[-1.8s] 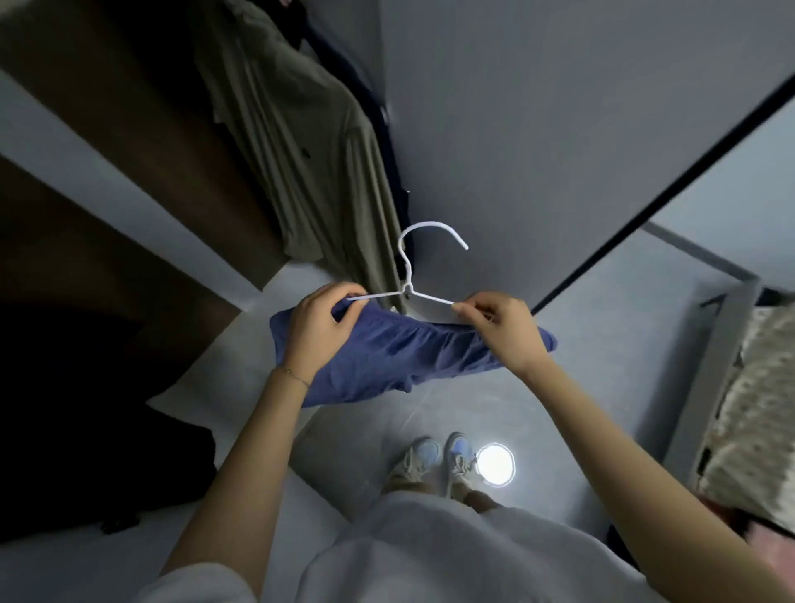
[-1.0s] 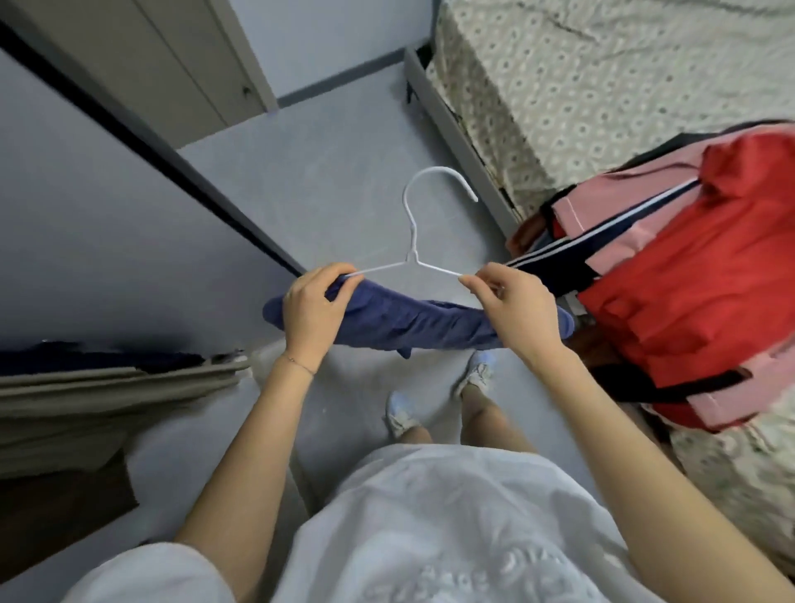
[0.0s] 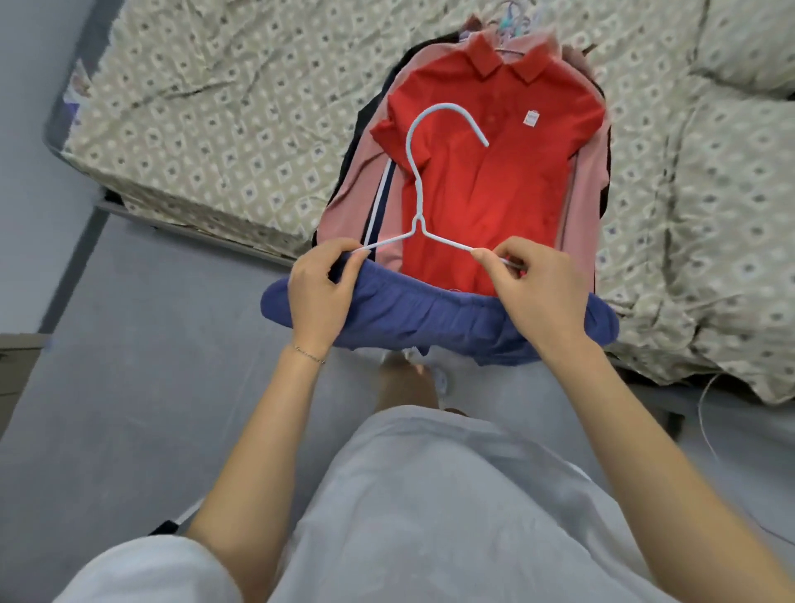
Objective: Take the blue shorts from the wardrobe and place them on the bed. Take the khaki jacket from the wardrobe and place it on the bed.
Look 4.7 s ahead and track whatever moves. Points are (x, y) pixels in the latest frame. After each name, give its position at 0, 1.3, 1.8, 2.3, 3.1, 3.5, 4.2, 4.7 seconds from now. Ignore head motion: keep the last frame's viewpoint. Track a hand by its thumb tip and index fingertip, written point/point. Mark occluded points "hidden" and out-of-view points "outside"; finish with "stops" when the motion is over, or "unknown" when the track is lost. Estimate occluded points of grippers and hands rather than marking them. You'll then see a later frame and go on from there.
blue shorts on white hanger: (435, 318) (490, 154) (492, 147) (478, 169) stops
left hand: (356, 248)/(359, 252) (479, 7)/(478, 19) outside/(479, 6) (467, 55)/(463, 25) (381, 148)/(350, 119) (259, 297)/(217, 286) outside outside
right hand: (478, 245)/(495, 272) outside/(565, 23) outside/(559, 5) (545, 53)/(563, 34) (425, 125)/(425, 77) (301, 251)/(271, 206) outside outside

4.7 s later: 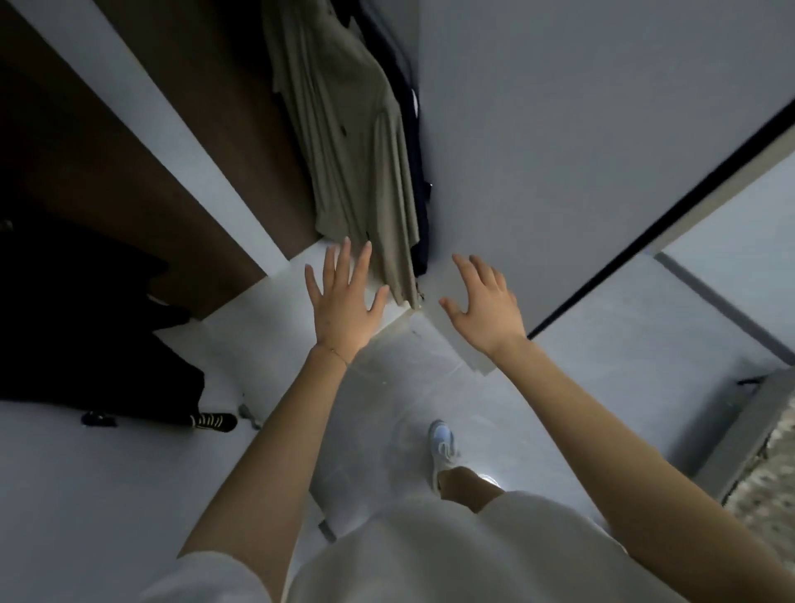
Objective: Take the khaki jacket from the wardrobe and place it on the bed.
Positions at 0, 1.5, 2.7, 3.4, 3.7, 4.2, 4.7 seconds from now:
khaki zip jacket on hanger: (348, 137) (332, 142) (340, 210) (354, 284) (400, 310) (491, 405) (572, 571)
left hand: (384, 286)/(364, 245) (236, 137)/(218, 105) (229, 96)/(205, 53) (301, 180)/(304, 186) (367, 223)/(365, 219) (495, 345)/(490, 342) (695, 548)/(693, 541)
right hand: (444, 294)/(460, 251) (314, 41)/(326, 61) (310, 127)/(321, 143) (354, 216)/(381, 217) (428, 269)/(440, 283) (562, 436)/(565, 466) outside

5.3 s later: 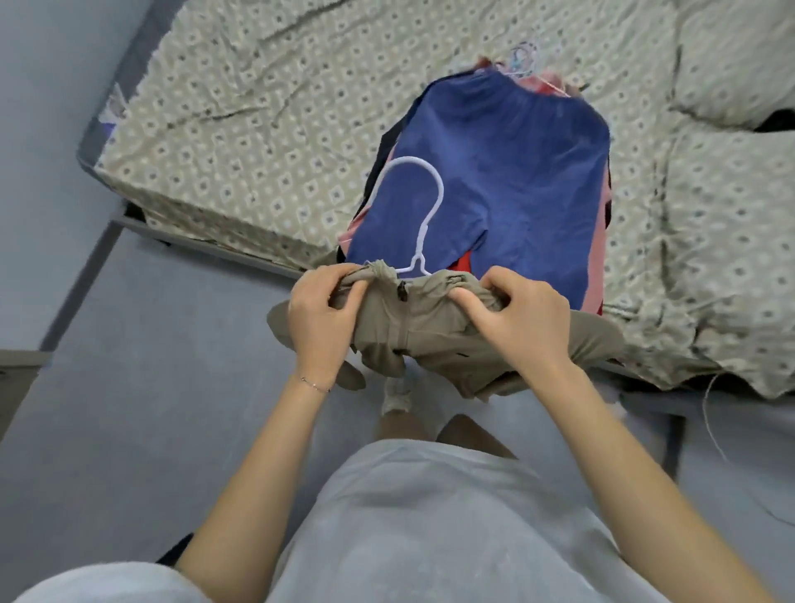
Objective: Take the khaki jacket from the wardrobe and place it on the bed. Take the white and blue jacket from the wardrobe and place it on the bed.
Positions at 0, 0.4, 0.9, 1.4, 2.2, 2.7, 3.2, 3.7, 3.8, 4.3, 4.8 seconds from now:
khaki zip jacket on hanger: (422, 329) (494, 266) (523, 191) (508, 161) (492, 193) (489, 194) (489, 194) (489, 194) (489, 194) (489, 194) hidden
left hand: (359, 276)/(359, 271) (469, 172)/(468, 165) (523, 51)/(528, 44) (509, 18)/(512, 20) (499, 54)/(497, 56) (490, 105)/(481, 84) (437, 157)/(408, 132) (358, 343)/(310, 345) (349, 397)/(301, 405) outside outside
right hand: (453, 283)/(490, 303) (574, 192)/(594, 229) (614, 62)/(626, 98) (575, 18)/(580, 43) (545, 67)/(548, 78) (536, 101)/(557, 78) (500, 127)/(505, 87) (387, 291)/(355, 253) (370, 337)/(332, 301) outside outside

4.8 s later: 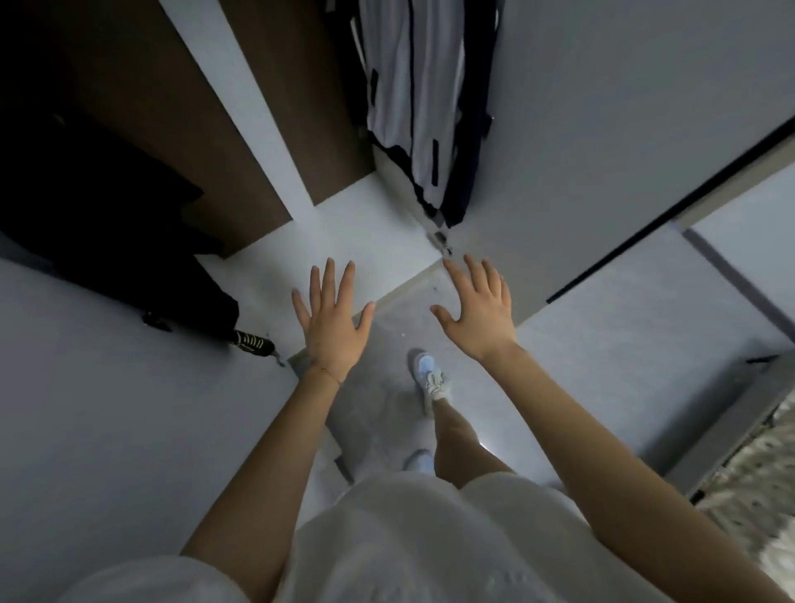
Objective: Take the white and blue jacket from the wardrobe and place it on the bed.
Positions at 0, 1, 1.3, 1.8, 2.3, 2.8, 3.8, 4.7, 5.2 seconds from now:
white and navy jacket on hanger: (416, 87) (416, 87) (416, 87) (416, 87) (420, 41) (407, 33) (389, 206) (466, 323) (578, 453)
left hand: (368, 303)/(348, 265) (287, 130)/(258, 113) (290, 99)/(261, 64) (301, 77)/(274, 36) (301, 75)/(276, 39) (295, 61)/(273, 33) (320, 98)/(320, 101) (465, 240)/(457, 238) (677, 387)/(652, 379)
right hand: (436, 303)/(451, 257) (332, 100)/(333, 53) (363, 24)/outside outside outside outside (399, 104)/(408, 115) (534, 302)/(548, 337) (742, 506)/(729, 561)

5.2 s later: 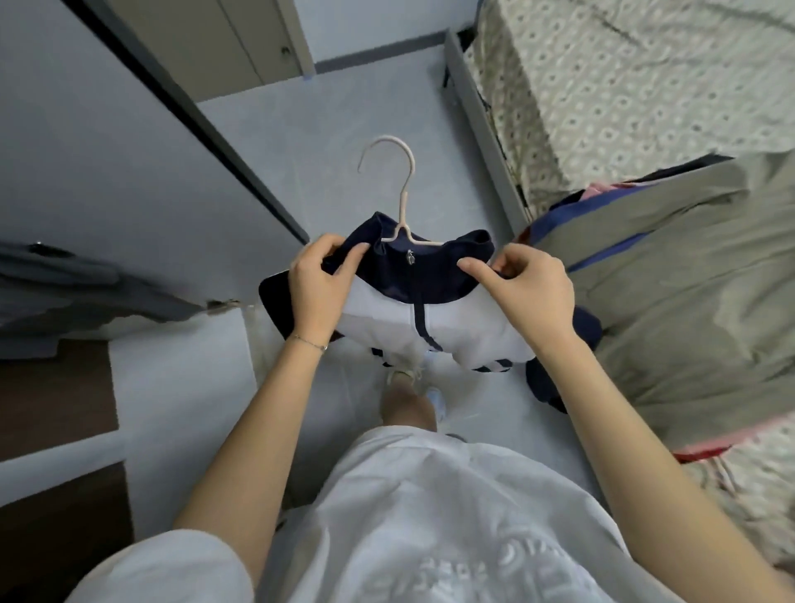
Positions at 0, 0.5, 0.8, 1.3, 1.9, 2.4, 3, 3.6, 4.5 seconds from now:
white and navy jacket on hanger: (420, 317) (582, 262) (708, 269) outside outside (755, 288) (744, 287) (749, 279) (749, 279)
left hand: (361, 243)/(353, 255) (589, 149)/(561, 163) (773, 131)/(735, 148) outside outside outside outside outside (454, 251)/(416, 224)
right hand: (463, 255)/(502, 285) (707, 207)/(731, 266) outside outside outside outside outside outside (508, 233)/(502, 187)

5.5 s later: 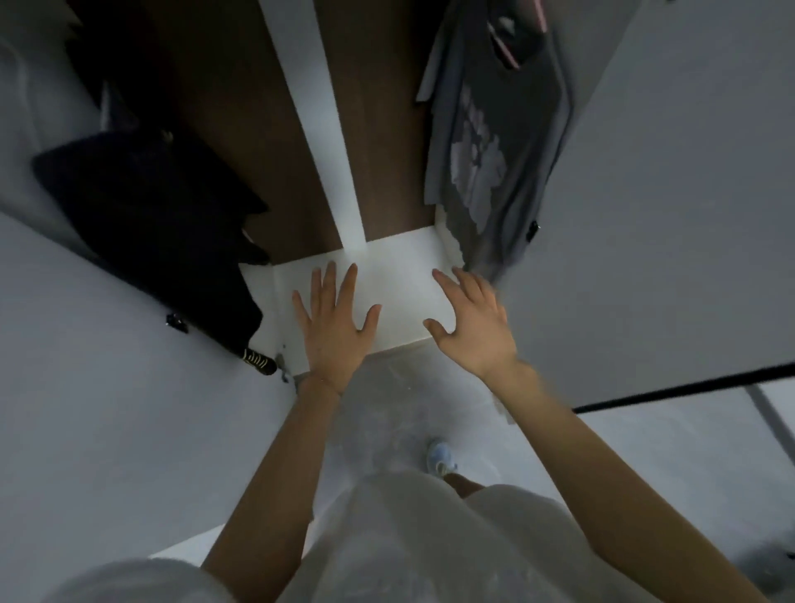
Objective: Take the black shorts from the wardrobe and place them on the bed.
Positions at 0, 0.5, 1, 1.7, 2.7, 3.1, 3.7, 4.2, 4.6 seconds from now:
black shorts on grey hanger: (155, 224) (155, 224) (155, 224) (163, 203) (337, 248) (398, 299) (473, 383) outside outside
left hand: (375, 304)/(350, 271) (235, 243)/(196, 218) (100, 148)/(44, 112) (64, 116)/(78, 122) (292, 205)/(300, 207) (383, 210)/(394, 220) (479, 314)/(476, 310) outside outside
right hand: (427, 318)/(440, 269) (294, 232)/(291, 184) (212, 176)/(205, 129) (201, 144)/(195, 95) (365, 210)/(390, 154) (459, 229)/(499, 198) (524, 373)/(524, 410) outside outside

